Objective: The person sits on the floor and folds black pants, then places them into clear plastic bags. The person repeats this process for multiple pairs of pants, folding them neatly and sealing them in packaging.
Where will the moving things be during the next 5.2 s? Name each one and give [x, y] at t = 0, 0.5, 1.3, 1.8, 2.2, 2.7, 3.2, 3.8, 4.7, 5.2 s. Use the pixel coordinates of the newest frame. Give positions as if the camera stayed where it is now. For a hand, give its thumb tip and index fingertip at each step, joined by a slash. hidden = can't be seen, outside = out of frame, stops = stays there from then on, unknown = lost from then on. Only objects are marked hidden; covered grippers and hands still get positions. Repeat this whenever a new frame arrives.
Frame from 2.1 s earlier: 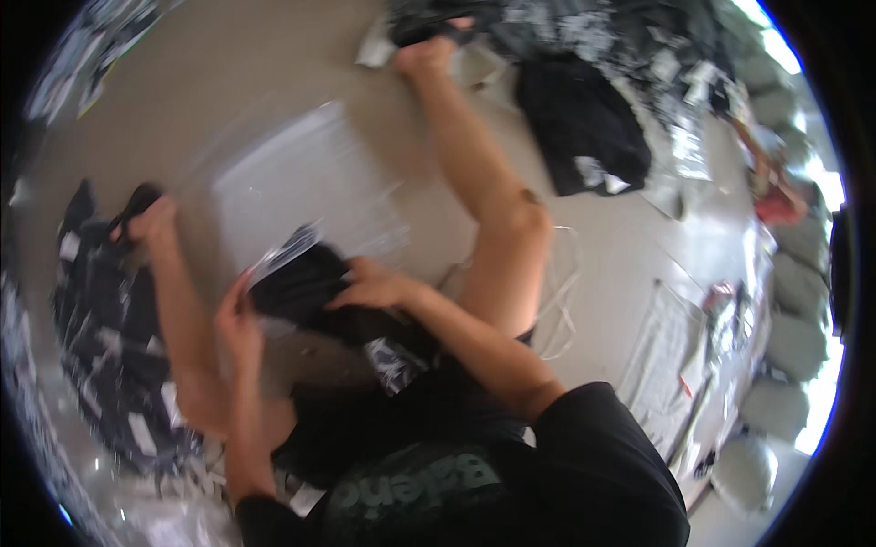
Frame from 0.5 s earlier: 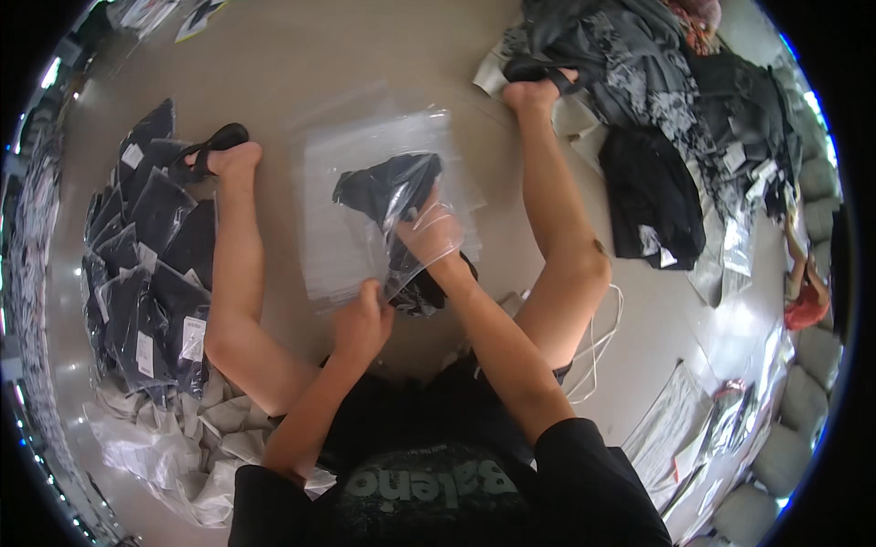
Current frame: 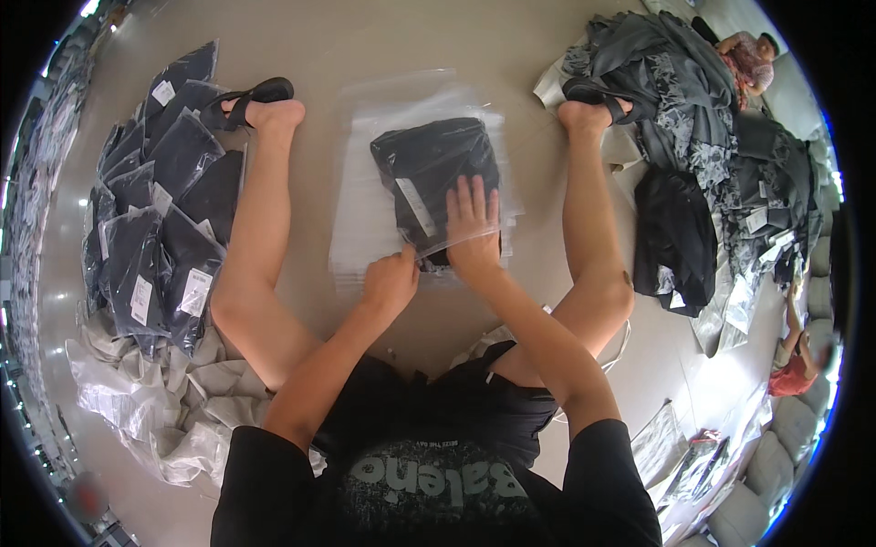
black garment with patterned trim: [438, 185] [437, 178] [439, 172] [426, 147] [402, 166] [388, 153] [427, 158] [429, 242] [134, 161] [118, 232]
clear plastic bag: [435, 185] [436, 182] [439, 172] [426, 143] [402, 161] [388, 149] [427, 155] [429, 245] [134, 161] [118, 232]
left hand: [412, 265]/[407, 257] [414, 274]/[406, 264] [404, 236]/[408, 233] [339, 107]/[346, 97] [301, 123]/[310, 109] [507, 166]/[515, 155] [380, 108]/[377, 98] [389, 228]/[365, 219] [103, 189]/[123, 180] [175, 224]/[181, 217]
right hand: [449, 222]/[451, 187] [423, 236]/[432, 195] [505, 211]/[511, 198] [539, 109]/[533, 112] [522, 145]/[535, 147] [532, 166]/[530, 161] [550, 129]/[548, 128] [423, 247]/[441, 201] [647, 204]/[644, 201] [652, 216]/[672, 209]

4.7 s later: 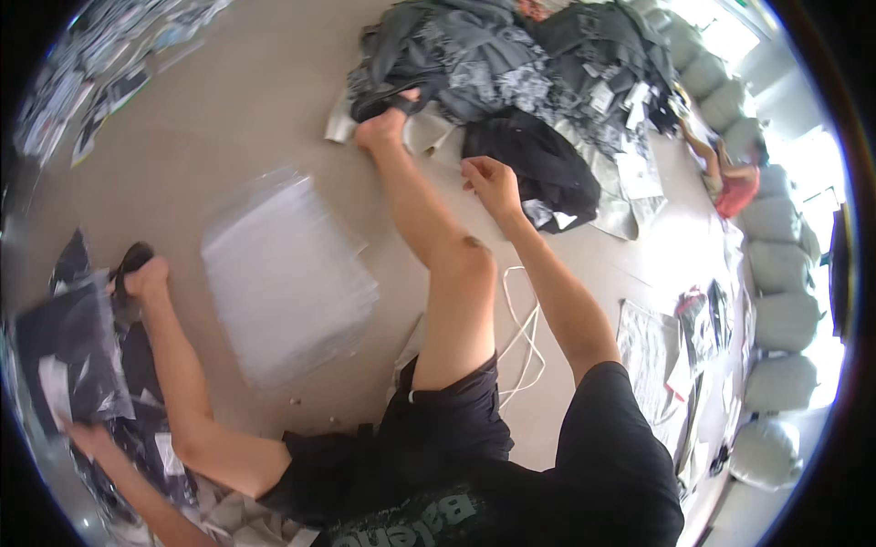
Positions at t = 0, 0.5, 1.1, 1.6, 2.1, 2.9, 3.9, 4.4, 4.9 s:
black garment with patterned trim: [71, 356] [89, 424] stops
clear plastic bag: [71, 356] [89, 424] stops
black garment with patterned trim: [541, 167] [535, 161] [452, 1] [214, 234] [273, 307] [278, 309] [273, 310] [275, 310] [209, 331]
left hand: [60, 387]/[71, 374] [126, 396]/[128, 389] [164, 250]/[150, 234] [217, 215]/[152, 128] [232, 360]/[234, 341] [238, 372]/[240, 350] [221, 365]/[228, 340] [221, 364]/[225, 340] [141, 382]/[138, 343]
right hand: [464, 169]/[462, 167] [495, 171]/[509, 153] outside [87, 70]/[105, 78] [285, 294]/[282, 280] [293, 245]/[287, 216] [305, 292]/[301, 284] [353, 201]/[346, 197] [297, 207]/[296, 163]

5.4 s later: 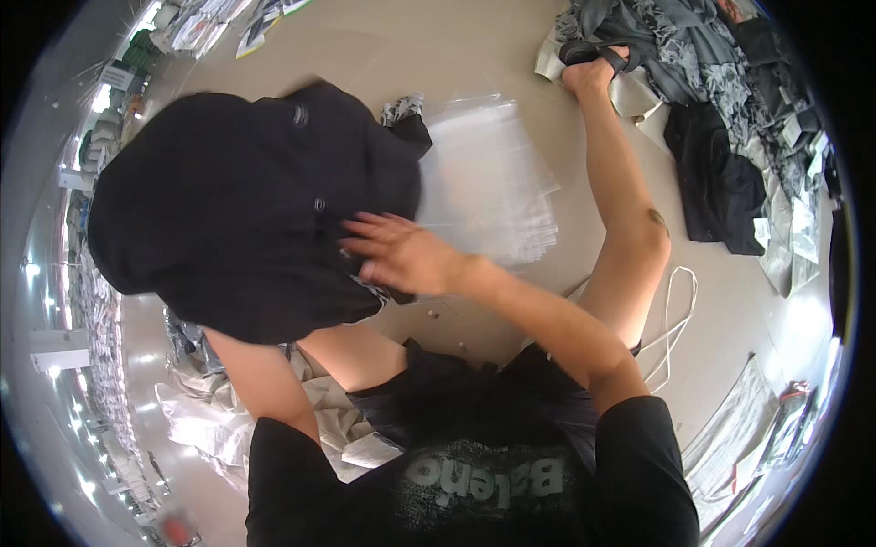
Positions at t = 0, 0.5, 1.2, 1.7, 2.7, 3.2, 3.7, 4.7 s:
black garment with patterned trim: [253, 212] [327, 184] [471, 195] [460, 198] [392, 158] [370, 153] [355, 88] [348, 426]
left hand: [155, 205]/[160, 189] [342, 261]/[284, 222] [466, 273]/[465, 260] [411, 238]/[405, 224] [194, 104]/[197, 116] [201, 144]/[197, 154] [111, 84]/[145, 80] unknown
right hand: [477, 160]/[492, 116] [470, 149]/[452, 145] [507, 284]/[496, 272] [494, 258]/[500, 238] outside outside outside unknown

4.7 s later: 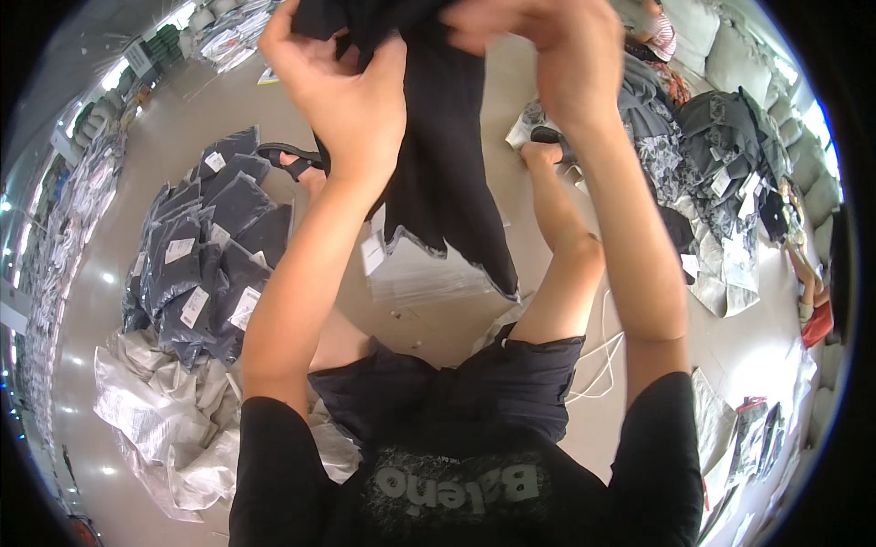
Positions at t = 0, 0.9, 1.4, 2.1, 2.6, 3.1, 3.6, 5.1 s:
black garment with patterned trim: [431, 130] [448, 223] [441, 213] [449, 216] [438, 200] [457, 267] [454, 267] [462, 257]
left hand: [399, 25]/outside [422, 246]/[412, 248] [424, 257]/[414, 252] [473, 239]/[468, 219] [467, 232]/[465, 216] [415, 271]/[421, 261] [414, 249]/[405, 247] [423, 271]/[421, 274]
right hand: outside [489, 237]/[499, 233] [457, 206]/[456, 199] [466, 135]/[476, 131] [443, 131]/[450, 137] [513, 268]/[503, 254] [480, 225]/[482, 217] [471, 260]/[469, 263]

